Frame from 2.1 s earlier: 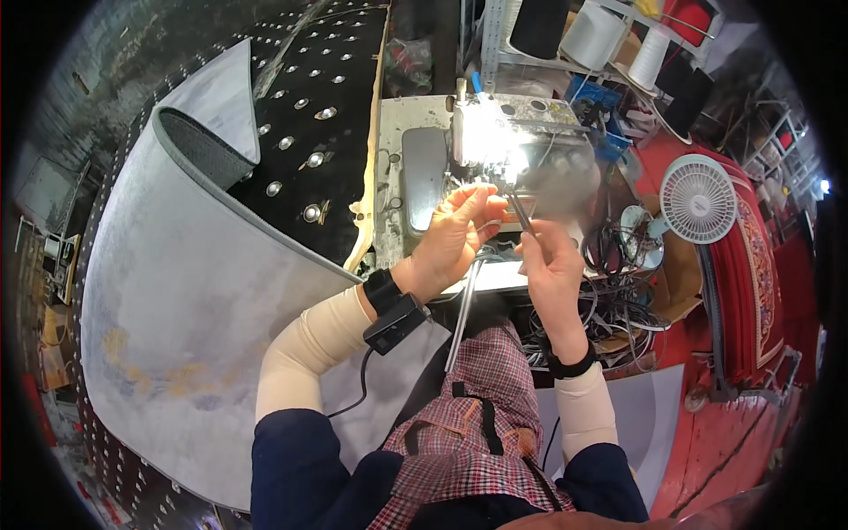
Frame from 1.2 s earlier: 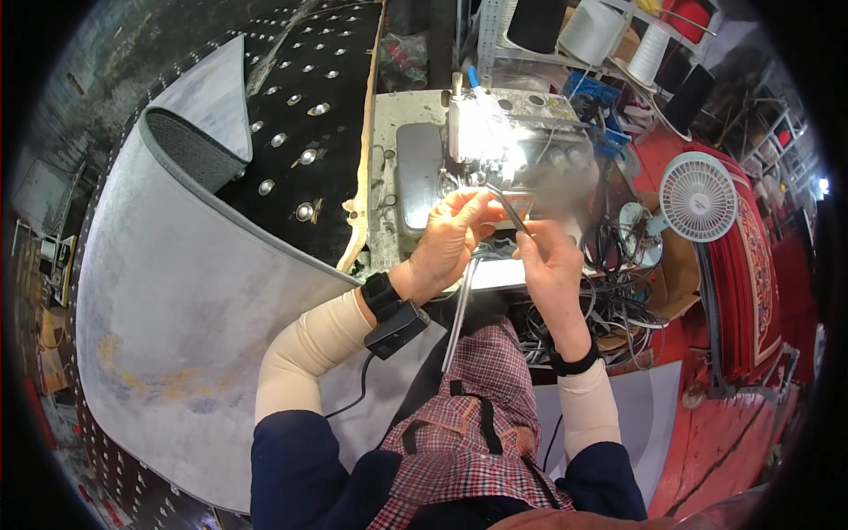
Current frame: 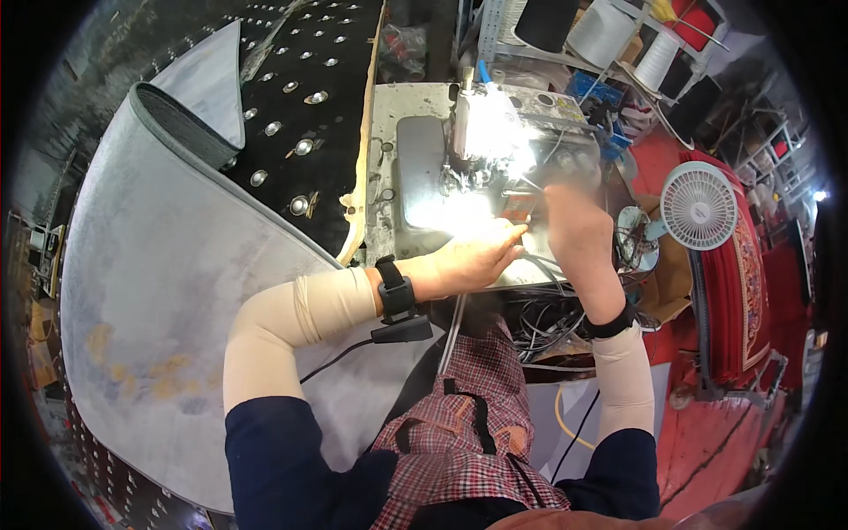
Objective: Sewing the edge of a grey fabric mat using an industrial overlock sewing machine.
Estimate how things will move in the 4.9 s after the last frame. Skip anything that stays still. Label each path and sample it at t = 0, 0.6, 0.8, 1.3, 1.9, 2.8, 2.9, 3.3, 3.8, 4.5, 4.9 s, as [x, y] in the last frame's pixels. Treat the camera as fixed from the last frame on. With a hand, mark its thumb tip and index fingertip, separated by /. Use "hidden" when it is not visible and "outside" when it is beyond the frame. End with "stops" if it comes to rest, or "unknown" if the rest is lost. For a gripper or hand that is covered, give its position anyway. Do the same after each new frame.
left hand: [516, 254]/[524, 229] [521, 253]/[526, 224] [523, 252]/[526, 221] [524, 254]/[525, 223] [525, 254]/[525, 222] [524, 255]/[525, 222] [525, 255]/[528, 221] [524, 254]/[527, 221] [525, 250]/[525, 217] [524, 251]/[525, 217] [500, 191]/[509, 205]

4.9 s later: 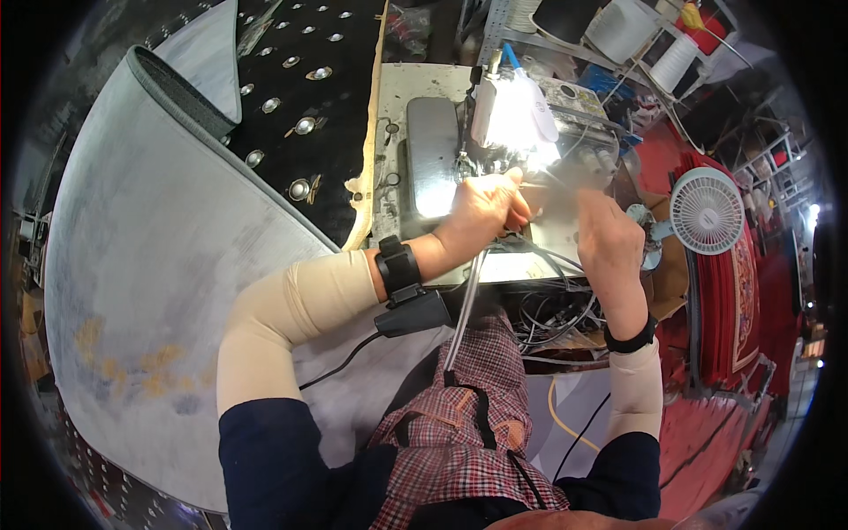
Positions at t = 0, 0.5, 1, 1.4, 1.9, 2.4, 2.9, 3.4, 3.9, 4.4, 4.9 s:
metal tweezers: [555, 179] [542, 188] [538, 187] [537, 189] [554, 183] [555, 179] stops
left hand: [520, 184]/[527, 198] [513, 173]/[512, 173] [506, 167]/[510, 171] [507, 166]/[510, 170] [502, 173]/[507, 167] [517, 189]/[523, 180] [523, 190]/[528, 171] [521, 189]/[522, 168] [519, 186]/[521, 161] stops
right hand: [584, 208]/[586, 198] [575, 220]/[576, 209] [572, 218]/[573, 208] [563, 215]/[567, 206] [573, 207]/[578, 203] [575, 202]/[579, 201] stops

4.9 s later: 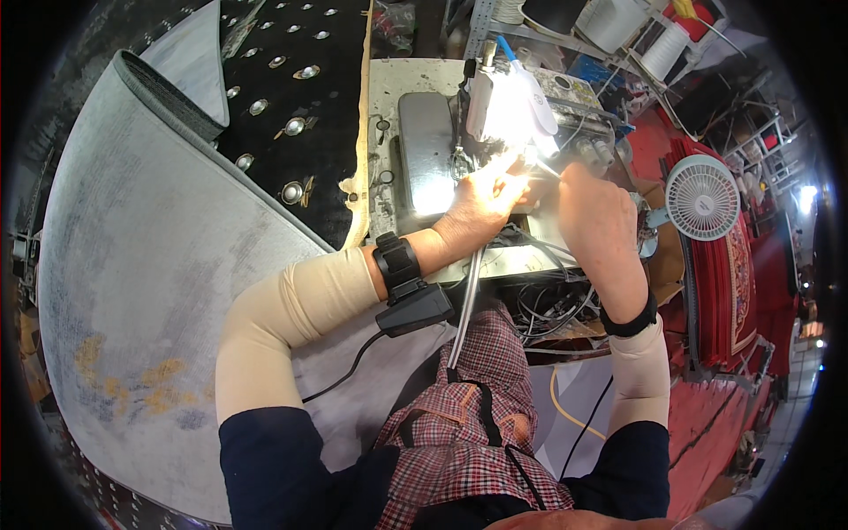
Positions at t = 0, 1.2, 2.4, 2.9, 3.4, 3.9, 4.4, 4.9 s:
metal tweezers: [547, 168] [546, 171] [535, 180] [549, 169] stops
thin white thread: hidden hidden [516, 171] [533, 177] [533, 176] hidden hidden hidden
left hand: [517, 183]/[516, 153] [518, 179]/[519, 159] [503, 165]/[508, 164] [508, 172]/[510, 161] [509, 173]/[513, 161] [515, 180]/[519, 157] stops
right hand: [573, 190]/[578, 193] [572, 193]/[578, 195] [562, 203]/[568, 200] [572, 191]/[576, 189] stops

